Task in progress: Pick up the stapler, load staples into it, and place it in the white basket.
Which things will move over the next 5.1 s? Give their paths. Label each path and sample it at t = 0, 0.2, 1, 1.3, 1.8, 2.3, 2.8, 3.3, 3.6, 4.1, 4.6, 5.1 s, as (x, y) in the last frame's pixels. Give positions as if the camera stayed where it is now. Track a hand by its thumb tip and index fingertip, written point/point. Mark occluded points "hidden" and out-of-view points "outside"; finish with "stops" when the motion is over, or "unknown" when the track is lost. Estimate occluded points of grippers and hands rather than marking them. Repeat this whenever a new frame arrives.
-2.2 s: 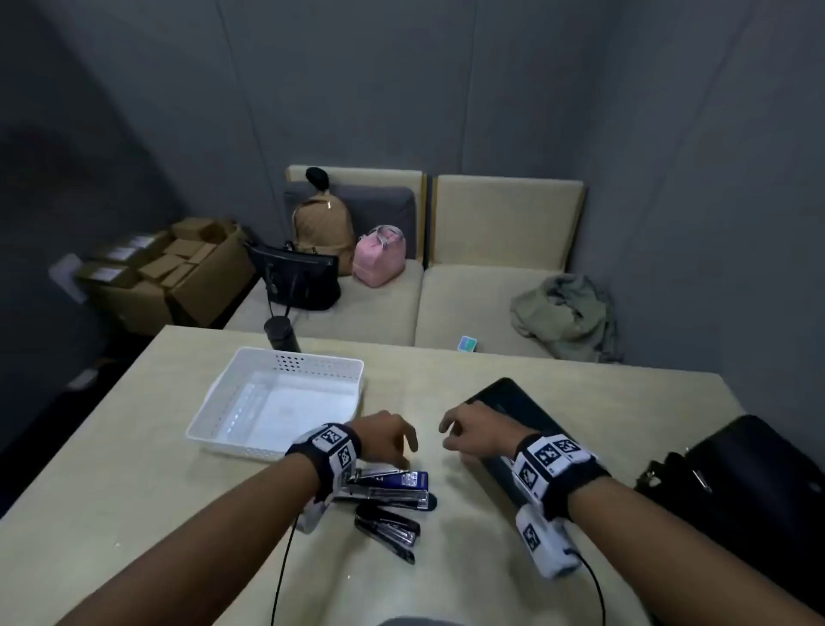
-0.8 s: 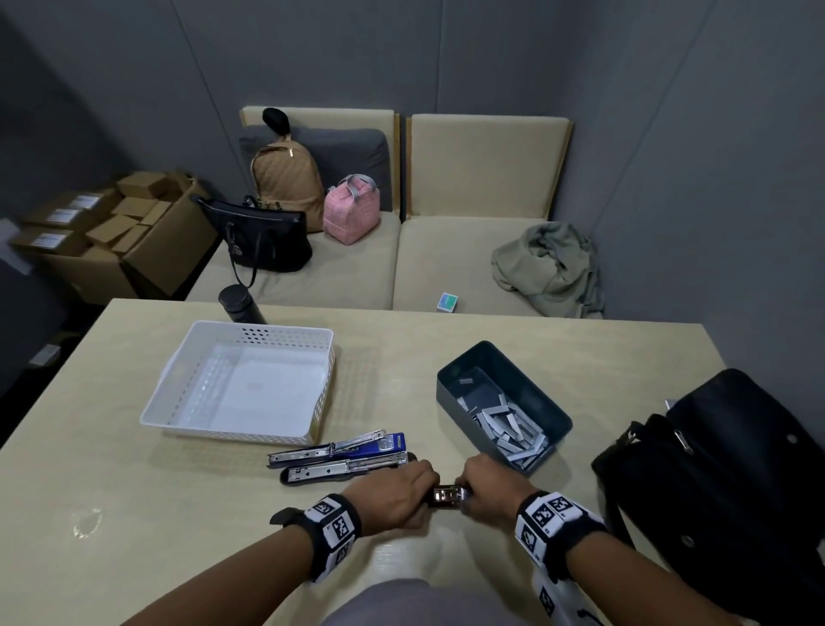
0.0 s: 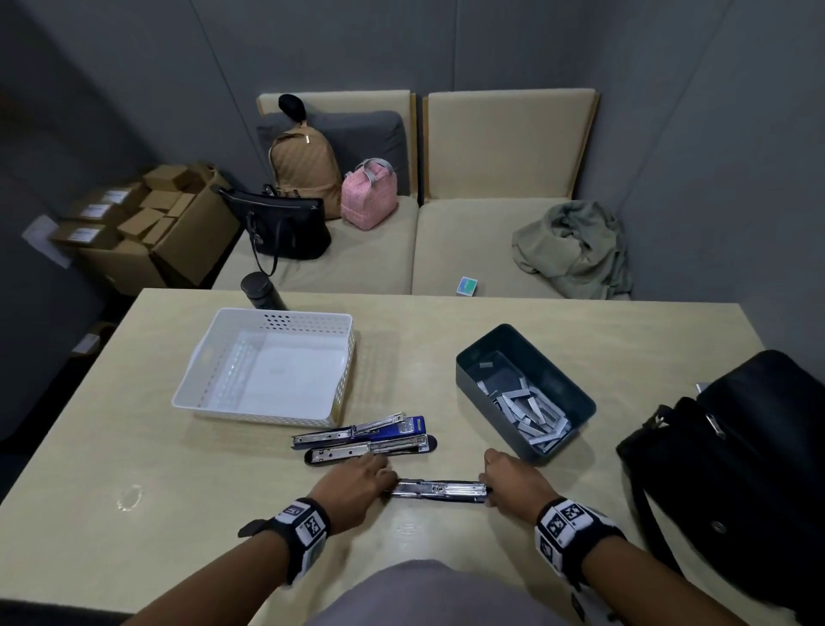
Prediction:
small black stapler: (438, 490) (450, 487) (457, 466) (457, 453) (457, 453) (440, 487) (434, 489) (432, 490) (432, 491) (444, 489) (432, 488) (438, 483)
strip of staples: hidden hidden hidden hidden (486, 357) (456, 468) (446, 483) (447, 484) (444, 485) hidden hidden hidden
left hand: (375, 504)/(391, 491) (419, 493)/(438, 479) (425, 470)/(455, 454) (420, 464)/(452, 446) (426, 461)/(454, 442) (407, 487)/(442, 469) (408, 485)/(441, 466) (408, 486)/(444, 468) (409, 483)/(443, 467) (407, 484)/(441, 467) (394, 493)/(399, 464) (412, 470)/(411, 454)
right hand: (489, 494)/(493, 479) (492, 482)/(486, 476) (519, 389)/(515, 390) (505, 404)/(507, 394) (489, 353)/(487, 360) (453, 467)/(456, 474) (464, 505)/(473, 495) (476, 512)/(479, 501) (462, 482)/(467, 479) (479, 485)/(478, 474) (472, 484)/(470, 476) (467, 485)/(453, 464)

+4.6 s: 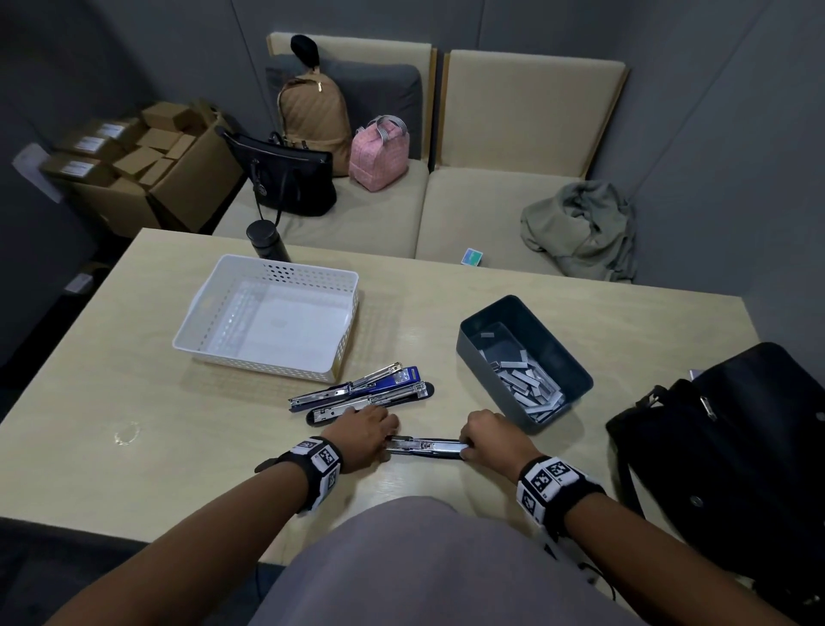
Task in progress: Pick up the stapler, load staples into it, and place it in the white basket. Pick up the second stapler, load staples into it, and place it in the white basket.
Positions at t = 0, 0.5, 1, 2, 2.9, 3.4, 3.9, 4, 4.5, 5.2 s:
small black stapler: (427, 447) (434, 441) (445, 447) (354, 319) (337, 310) (330, 320) stops
black stapler with orange mark: (370, 403) (370, 403) (370, 403) (370, 403) (372, 396) (403, 416) (415, 437) (413, 435) (399, 431) (398, 431)
left hand: (388, 449)/(395, 423) (410, 427)/(410, 412) (423, 446)/(433, 424) (351, 309)/(355, 319) (330, 301)/(326, 305) (412, 416)/(416, 415) (419, 417)/(411, 414) (432, 433)/(413, 425) (447, 436)/(424, 428) (449, 436)/(434, 436)
right hand: (465, 446)/(464, 439) (460, 447)/(449, 425) (468, 461)/(461, 433) (341, 350)/(341, 333) (419, 387)/(413, 371) (444, 420)/(434, 421) (475, 434)/(466, 434) (473, 436)/(462, 435) (497, 350)/(486, 352) (523, 367)/(517, 360)

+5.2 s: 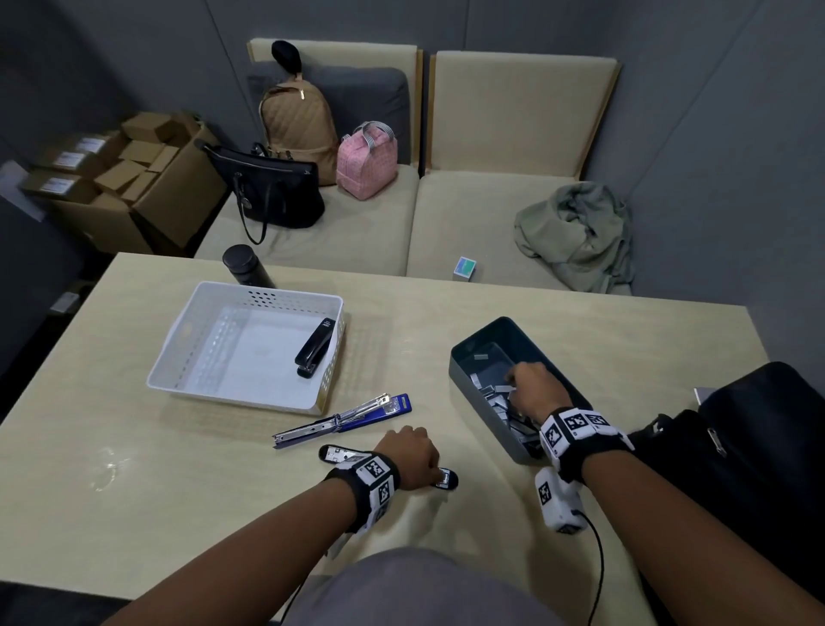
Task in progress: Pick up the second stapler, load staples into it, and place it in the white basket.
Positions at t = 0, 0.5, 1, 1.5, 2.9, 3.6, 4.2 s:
black stapler with orange mark: (388, 467) (386, 472) (389, 471) (396, 472) (391, 474) (374, 483) (386, 484)
strip of staples: hidden hidden hidden hidden (447, 400) (458, 489) hidden
left hand: (442, 471)/(427, 471) (440, 473)/(424, 472) (444, 470)/(424, 473) (451, 468)/(409, 461) (446, 469)/(401, 472) (427, 473)/(384, 474) (414, 484)/(386, 464)
right hand: (518, 393)/(512, 385) (516, 392)/(510, 385) (526, 396)/(515, 389) (524, 419)/(524, 426) (459, 408)/(446, 388) (467, 468)/(459, 469) (440, 491)/(434, 484)

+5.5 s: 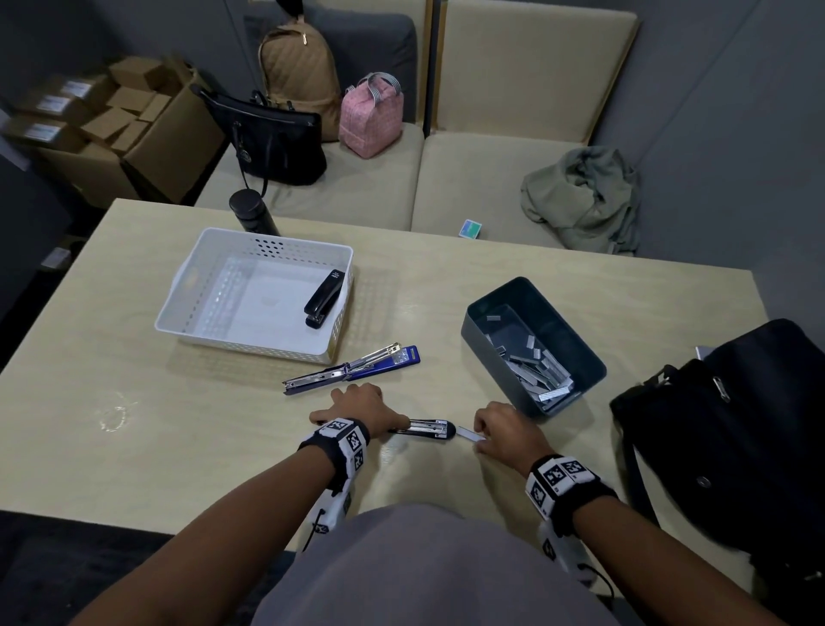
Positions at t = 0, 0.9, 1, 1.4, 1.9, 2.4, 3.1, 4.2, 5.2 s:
strip of staples: (470, 435) (445, 416) (448, 413) (438, 416) (432, 423) (425, 422) (424, 425) (425, 426) hidden
left hand: (410, 427)/(383, 418) (409, 428)/(381, 417) (410, 429)/(380, 417) (408, 429)/(380, 417) (407, 429)/(380, 417) (410, 426)/(379, 416) (411, 426)/(379, 415) (409, 427)/(379, 415) (346, 431)/(351, 415)
right hand: (477, 442)/(479, 431) (450, 425)/(445, 412) (447, 421)/(444, 411) (443, 432)/(438, 412) (448, 421)/(454, 425) (428, 424)/(428, 422) (431, 425)/(432, 422) (432, 431)/(431, 423) (447, 426)/(442, 417)

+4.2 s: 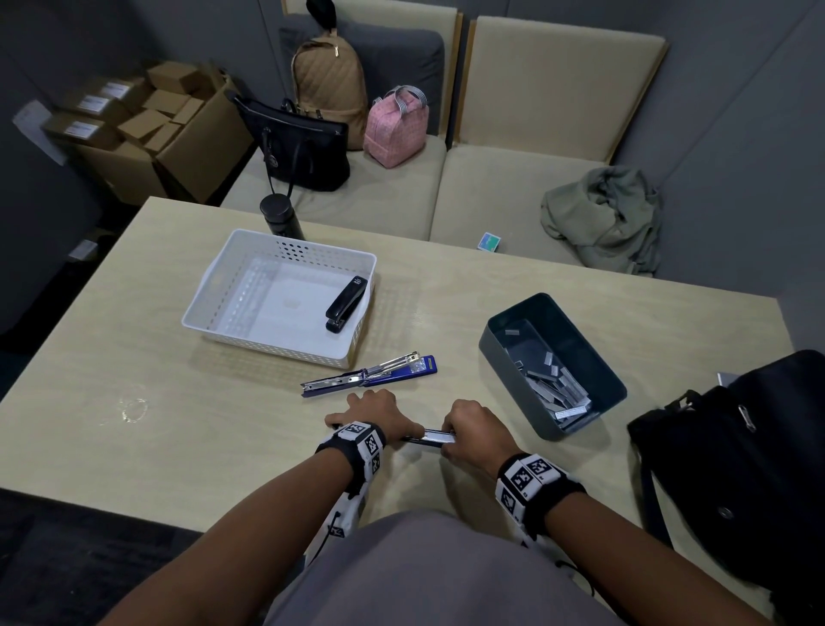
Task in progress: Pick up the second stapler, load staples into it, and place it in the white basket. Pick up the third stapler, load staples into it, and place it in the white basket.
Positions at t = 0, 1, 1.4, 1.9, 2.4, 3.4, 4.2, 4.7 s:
black stapler with orange mark: (415, 438) (410, 432) (435, 425) (448, 433) (353, 261) (326, 287) (341, 300) (341, 300)
blue stapler: (369, 376) (369, 376) (369, 376) (369, 376) (369, 376) (369, 376) (376, 381) (418, 417)
left hand: (424, 437)/(394, 422) (361, 436)/(367, 421) (412, 418)/(406, 404) (430, 435)/(434, 411) (371, 264)/(353, 269) (325, 296)/(330, 275) (395, 310)/(413, 311) (466, 424)/(428, 406)
right hand: (447, 442)/(446, 434) (462, 438)/(457, 429) (463, 436)/(450, 409) (465, 454)/(449, 419) (452, 404)/(445, 377) (435, 389)/(428, 375) (422, 379)/(418, 373) (468, 442)/(467, 431)

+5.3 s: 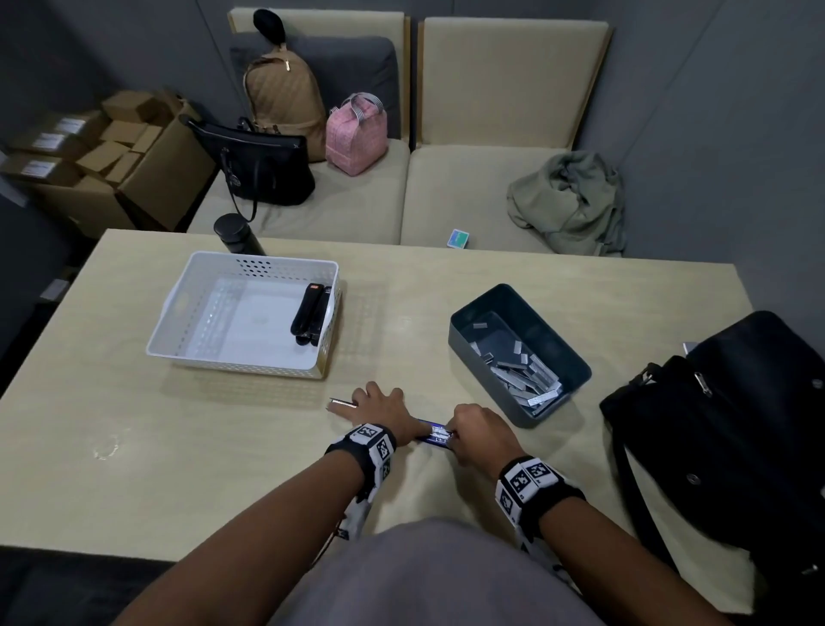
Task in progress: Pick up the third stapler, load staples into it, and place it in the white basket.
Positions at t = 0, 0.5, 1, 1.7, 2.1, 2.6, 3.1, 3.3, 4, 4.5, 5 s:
short strip of staples: hidden hidden hidden hidden hidden hidden (493, 325) (454, 328) hidden hidden hidden
left hand: (432, 428)/(396, 412) (413, 423)/(399, 418) (408, 423)/(398, 419) (401, 418)/(399, 417) stops
right hand: (456, 435)/(455, 430) (455, 434)/(447, 428) (498, 335)/(486, 333) (516, 371)/(516, 370) (513, 371)/(506, 372) (518, 388)/(508, 385) (499, 330)/(496, 310) (465, 335)/(460, 318) (517, 370)/(506, 363) (486, 364)/(478, 357) (502, 376)/(494, 377)

